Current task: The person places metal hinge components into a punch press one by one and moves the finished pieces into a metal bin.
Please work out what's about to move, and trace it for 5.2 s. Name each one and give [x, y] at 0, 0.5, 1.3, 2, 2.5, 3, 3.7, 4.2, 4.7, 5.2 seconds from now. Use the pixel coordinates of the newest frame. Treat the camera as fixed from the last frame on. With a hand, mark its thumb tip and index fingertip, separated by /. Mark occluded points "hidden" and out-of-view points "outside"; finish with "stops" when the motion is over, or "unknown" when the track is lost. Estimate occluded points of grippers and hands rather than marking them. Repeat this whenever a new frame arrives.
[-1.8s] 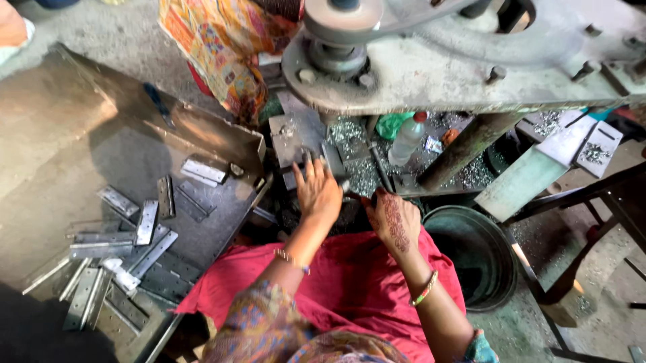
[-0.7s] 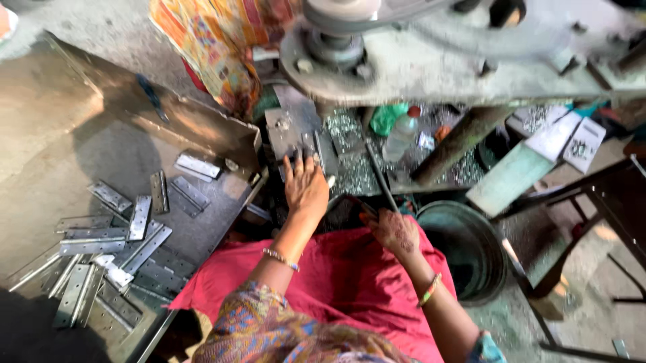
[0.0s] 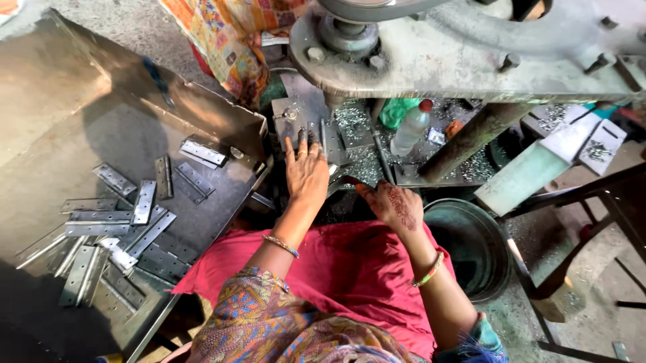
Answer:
curved metal press lever: [355, 183] [360, 198] [358, 186] [365, 211] [345, 190] [345, 183] [351, 185] [352, 190] [358, 184] [361, 186]
steel hinge: [317, 138] [308, 129] [314, 116] [306, 110] [304, 117] hidden hidden hidden hidden hidden
steel hinge: [172, 253] [172, 253] [172, 253] [172, 253] [162, 260] [154, 266] [149, 261] [192, 251] [317, 152] [326, 145]
left hand: [320, 164]/[317, 151] [326, 153]/[318, 148] [327, 139]/[320, 130] [320, 134]/[314, 122] [322, 145]/[314, 134] [193, 236]/[185, 233] [184, 243]/[158, 238] [198, 244]/[194, 241] [311, 183]/[318, 163] [332, 171]/[324, 154]
right hand: [363, 193]/[385, 203] [366, 204]/[383, 213] [370, 195]/[387, 206] [376, 226]/[389, 229] [357, 181]/[375, 185] [371, 174]/[393, 178] [372, 181]/[389, 182] [369, 188]/[384, 188] [367, 183]/[382, 187] [373, 198]/[388, 207]

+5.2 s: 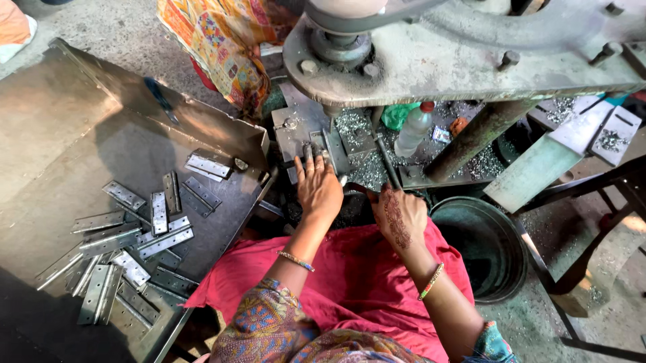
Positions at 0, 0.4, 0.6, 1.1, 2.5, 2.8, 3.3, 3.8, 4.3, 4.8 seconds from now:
curved metal press lever: [361, 190] [368, 205] [363, 193] [364, 189] [362, 205] [365, 207] [369, 208] [360, 193] [364, 192] [355, 192]
steel hinge: [322, 151] [317, 152] [309, 131] [313, 136] [312, 131] [306, 123] [305, 116] [330, 159] [335, 147] [322, 154]
left hand: [331, 175]/[323, 158] [326, 171]/[315, 155] [327, 152]/[313, 138] [325, 158]/[315, 146] [318, 151]/[314, 141] [315, 141]/[309, 129] [316, 141]/[310, 128] [334, 197]/[326, 175] [338, 153]/[330, 152] [345, 171]/[322, 154]
right hand: [374, 201]/[390, 209] [371, 213]/[390, 214] [370, 207]/[387, 208] [372, 194]/[388, 208] [371, 213]/[390, 219] [376, 219]/[393, 229] [376, 225]/[388, 229] [361, 191]/[378, 191] [369, 192]/[379, 195] [361, 191]/[372, 192]

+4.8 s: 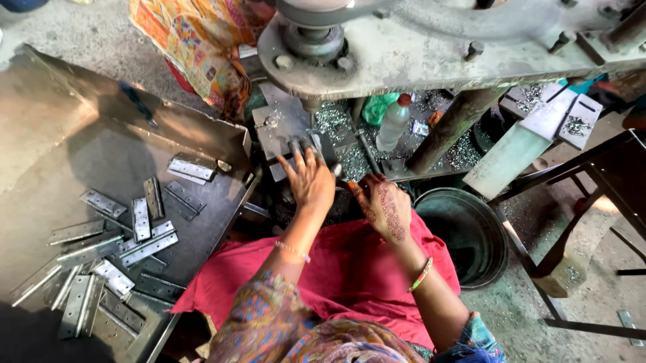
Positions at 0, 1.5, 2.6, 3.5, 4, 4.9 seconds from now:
curved metal press lever: [345, 186] [356, 194] [355, 201] [355, 179] [352, 176] [353, 183]
steel hinge: [311, 149] [301, 120] [304, 120] [287, 115] stops
steel hinge: [184, 200] [184, 200] [184, 200] [184, 200] [184, 200] [214, 224]
left hand: [334, 166]/[311, 149] [300, 142]/[293, 131] [299, 137]/[294, 127] [295, 145]/[285, 128] [209, 227]/[195, 218] [225, 227]/[209, 221]
right hand: [351, 184]/[362, 185] [358, 205]/[377, 207] [360, 213]/[375, 213] [369, 196]/[379, 190] [384, 166]/[389, 172] [377, 179]/[384, 176]

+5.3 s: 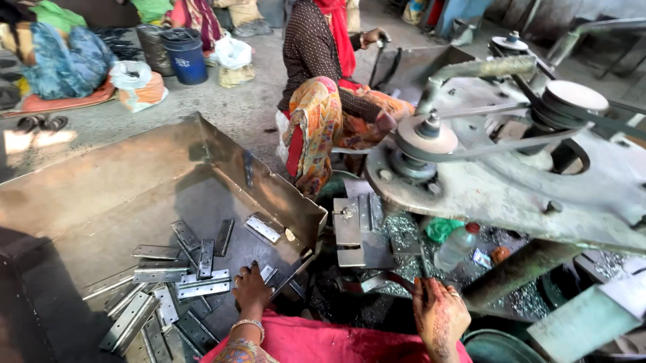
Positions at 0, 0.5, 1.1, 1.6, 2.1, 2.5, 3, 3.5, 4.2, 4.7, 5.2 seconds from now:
curved metal press lever: [398, 279] [394, 276] [390, 265] [393, 262] [391, 259] [393, 263] [393, 270] [396, 278] [391, 269] [393, 275] [384, 272]
steel hinge: [264, 275] [267, 282] [344, 229] [364, 230] [367, 222] [366, 220] [361, 214] [361, 212] [360, 201] [364, 196] [358, 199]
left hand: [268, 290]/[254, 267] [260, 291]/[257, 277] [339, 241]/[337, 220] [369, 253]/[364, 239] [369, 248]/[365, 231] [368, 248]/[363, 232] [366, 238]/[362, 229] [367, 236]/[361, 225] [363, 223]/[359, 213] [359, 218]/[357, 210] [359, 223]/[353, 213]
right hand: [420, 281]/[426, 280] [416, 276]/[421, 275] [408, 266]/[413, 271] [399, 263]/[413, 269] [405, 271]/[411, 274] [408, 281]/[415, 284] [405, 294]/[422, 299] [403, 294]/[420, 299] [401, 290]/[416, 297] [402, 297]/[418, 303] [397, 289]/[411, 294]

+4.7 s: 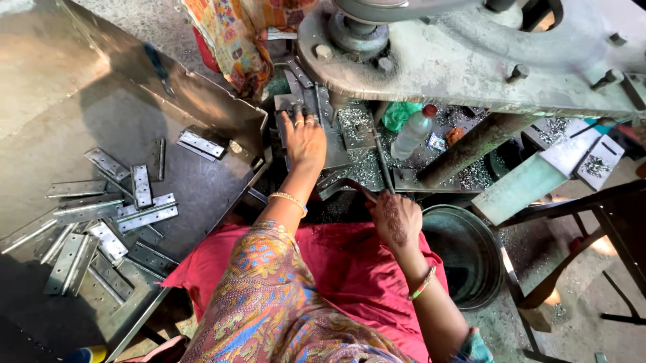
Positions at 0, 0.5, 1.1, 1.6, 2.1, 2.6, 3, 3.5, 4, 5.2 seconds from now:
curved metal press lever: [358, 188] [348, 187] [363, 187] [360, 183] [350, 187] [357, 191] [356, 193] [358, 201] [364, 206] [353, 193]
steel hinge: [315, 105] [305, 110] [335, 128] [327, 142] [309, 147] [313, 136] [312, 142] [312, 141] [314, 141] [305, 129]
left hand: [315, 131]/[312, 122] [315, 138]/[307, 127] [340, 140]/[339, 135] [329, 163]/[320, 152] [335, 167]/[316, 147] [320, 155]/[311, 140] [320, 167]/[310, 146] [319, 165]/[311, 151] [324, 163]/[315, 150] [317, 158]/[307, 146]
right hand: [369, 208]/[385, 211] [363, 201]/[377, 204] [372, 185]/[385, 188] [368, 185]/[381, 187] [362, 196]/[375, 198] [363, 205]/[379, 209] [357, 207]/[376, 208] [358, 213]/[376, 215] [366, 218]/[380, 218] [354, 205]/[374, 209]

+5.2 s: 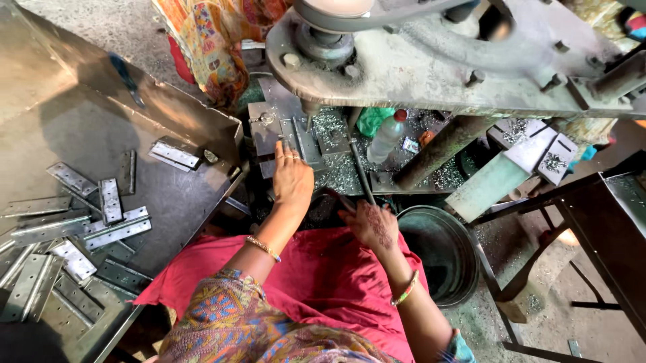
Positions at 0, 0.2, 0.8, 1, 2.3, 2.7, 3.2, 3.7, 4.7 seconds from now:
curved metal press lever: [339, 199] [338, 194] [347, 201] [347, 198] [338, 201] [336, 194] [342, 189] [333, 195] [330, 183]
steel hinge: [292, 136] [293, 132] [292, 113] [293, 110] [298, 149] [294, 133] [287, 113] [297, 112] [297, 112]
shiny steel hinge: [174, 155] [174, 155] [174, 155] [174, 155] [174, 155] [174, 155] [174, 155] [174, 155] [190, 167]
left hand: [304, 164]/[294, 152] [303, 160]/[293, 148] [297, 137]/[289, 124] [304, 146]/[296, 132] [310, 175]/[297, 162] [306, 159]/[297, 146] [301, 145]/[290, 132] [299, 167]/[286, 152] [182, 165]/[186, 152]
right hand: [340, 211]/[360, 214] [343, 206]/[362, 211] [347, 211]/[365, 215] [346, 211]/[366, 213] [338, 207]/[357, 206] [338, 204]/[357, 204] [344, 206]/[362, 210] [339, 189]/[356, 190] [343, 182]/[361, 179]

